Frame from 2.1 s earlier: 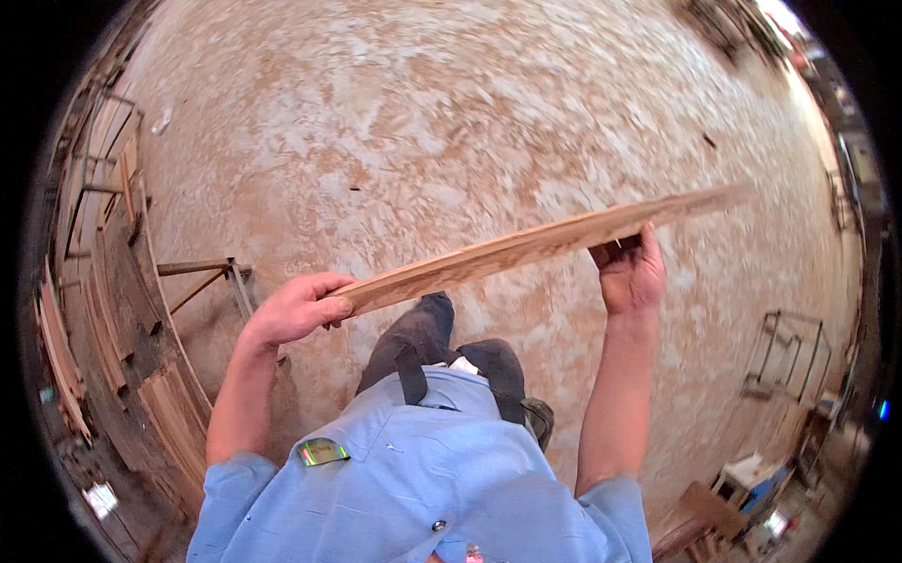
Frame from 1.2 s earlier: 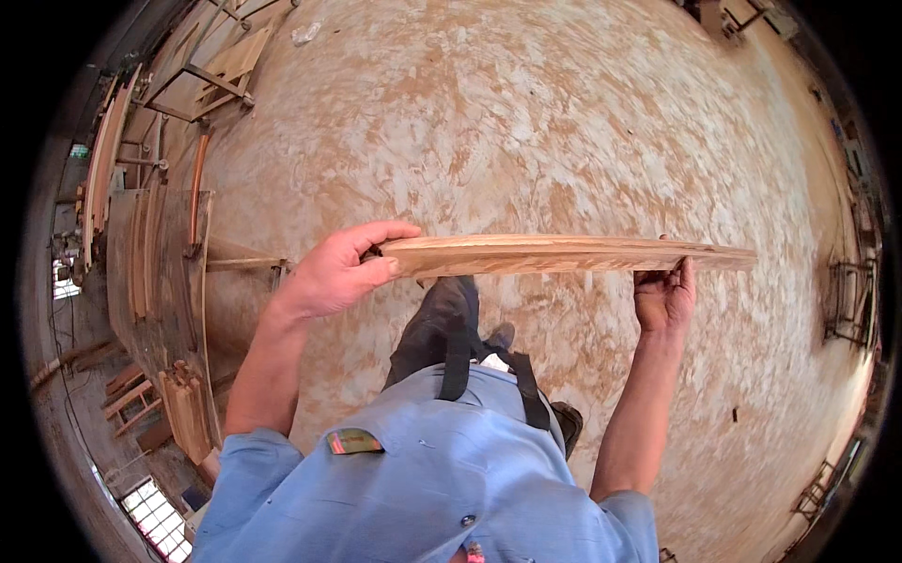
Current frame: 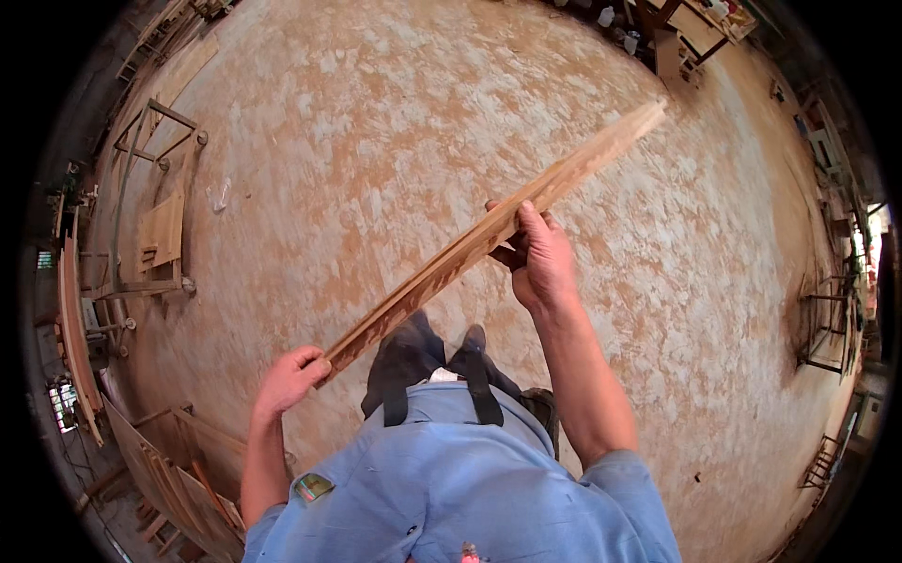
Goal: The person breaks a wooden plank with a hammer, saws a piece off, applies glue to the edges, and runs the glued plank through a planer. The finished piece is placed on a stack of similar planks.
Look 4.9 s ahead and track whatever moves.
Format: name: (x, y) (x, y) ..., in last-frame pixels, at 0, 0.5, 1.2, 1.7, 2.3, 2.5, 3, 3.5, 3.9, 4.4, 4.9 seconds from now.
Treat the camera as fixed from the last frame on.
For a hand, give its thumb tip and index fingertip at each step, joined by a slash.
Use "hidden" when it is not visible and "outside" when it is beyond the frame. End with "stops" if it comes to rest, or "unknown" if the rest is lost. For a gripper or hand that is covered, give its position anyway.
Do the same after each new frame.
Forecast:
bundle of long wooden strips: (496, 229) (447, 50) outside outside outside outside outside outside outside outside outside
left hand: (327, 364)/(328, 366) (343, 151)/(348, 158) (332, 15)/(330, 26) outside outside outside outside outside outside outside outside
right hand: (528, 200)/(510, 202) (428, 47)/(419, 58) outside outside outside outside outside outside outside outside outside

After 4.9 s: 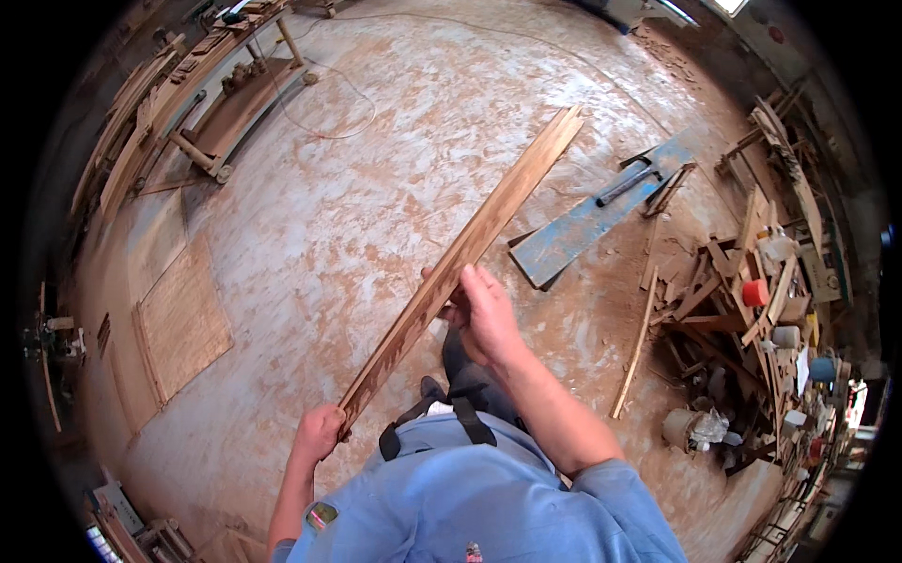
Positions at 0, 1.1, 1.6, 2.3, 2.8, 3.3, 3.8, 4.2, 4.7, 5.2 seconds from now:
bundle of long wooden strips: (459, 259) (397, 115) (367, 92) (356, 54) (327, 46) (298, 41) (292, 38) (299, 29) (301, 10) (284, 10)
left hand: (337, 408)/(342, 423) (288, 158)/(305, 161) (268, 100)/(288, 104) (283, 61)/(284, 54) (260, 56)/(263, 46) (236, 67)/(238, 62) (227, 79)/(227, 79) (232, 84)/(230, 88) (261, 46)/(259, 55) (245, 53)/(246, 61)
right hand: (467, 265)/(442, 267) (484, 79)/(472, 84) (468, 70)/(457, 73) (444, 41)/(429, 47) (413, 28)/(400, 38) (371, 13)/(364, 24) (348, 11)/(341, 18) (328, 9)/(324, 17) (303, 4)/(295, 14) (280, 9)/(272, 19)

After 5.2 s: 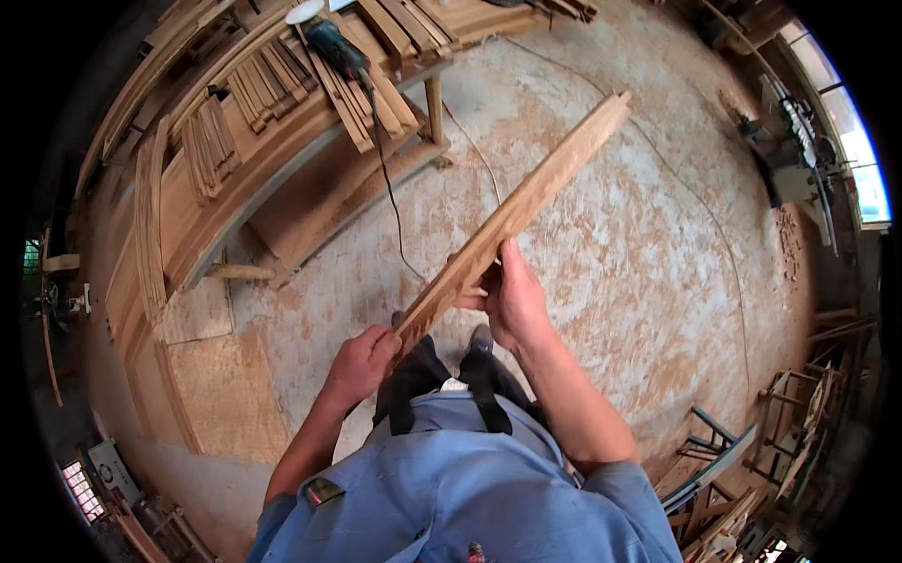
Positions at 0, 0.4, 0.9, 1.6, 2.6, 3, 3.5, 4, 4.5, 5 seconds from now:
bundle of long wooden strips: (510, 218) (432, 182) (412, 174) (183, 147) (169, 191) (167, 185) (169, 180) (163, 179) (164, 183) hidden
left hand: (393, 342)/(392, 347) (335, 318)/(334, 308) (331, 315)/(327, 296) (200, 252)/(200, 255) (187, 266)/(176, 263) (185, 256)/(171, 248) (180, 240)/(170, 232) (171, 236)/(157, 228) (176, 245)/(163, 241) (197, 192)/(196, 204)
right hand: (509, 241)/(476, 251) (414, 194)/(394, 206) (437, 142)/(415, 155) (371, 160)/(374, 166) (328, 200)/(334, 212) (332, 211)/(336, 221) (332, 221)/(338, 230) (340, 225)/(346, 236) (352, 245)/(357, 253) (406, 302)/(405, 295)

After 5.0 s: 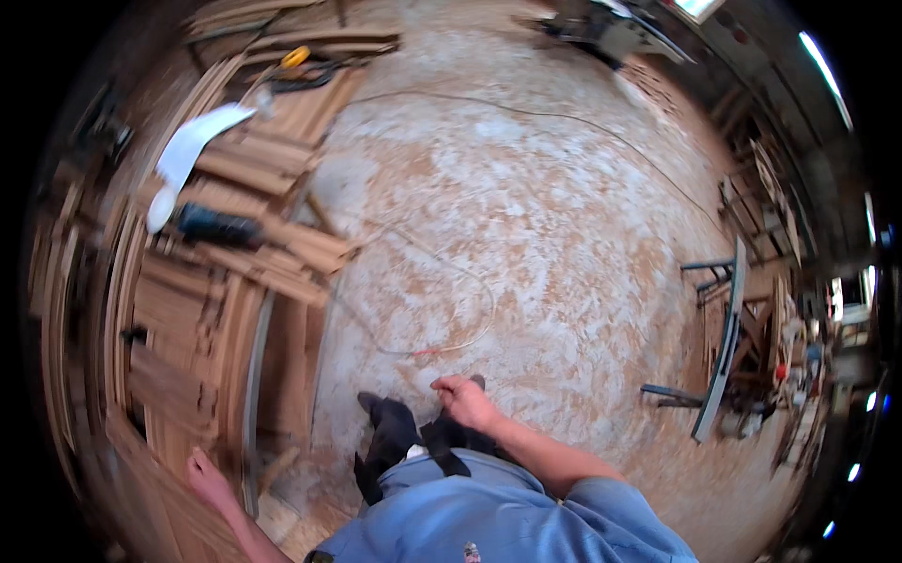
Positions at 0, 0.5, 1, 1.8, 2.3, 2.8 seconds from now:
cigarette in an amber holder: hidden hidden hidden (677, 57) (594, 30) outside
left hand: (194, 449)/(201, 458) (729, 319)/(721, 306) (813, 221)/(824, 208) (674, 59)/(678, 56) (592, 27)/(589, 27) outside
right hand: (441, 392)/(435, 387) (614, 377)/(610, 381) (637, 346)/(629, 353) (662, 236)/(658, 242) (653, 145)/(650, 150) (627, 92)/(625, 98)

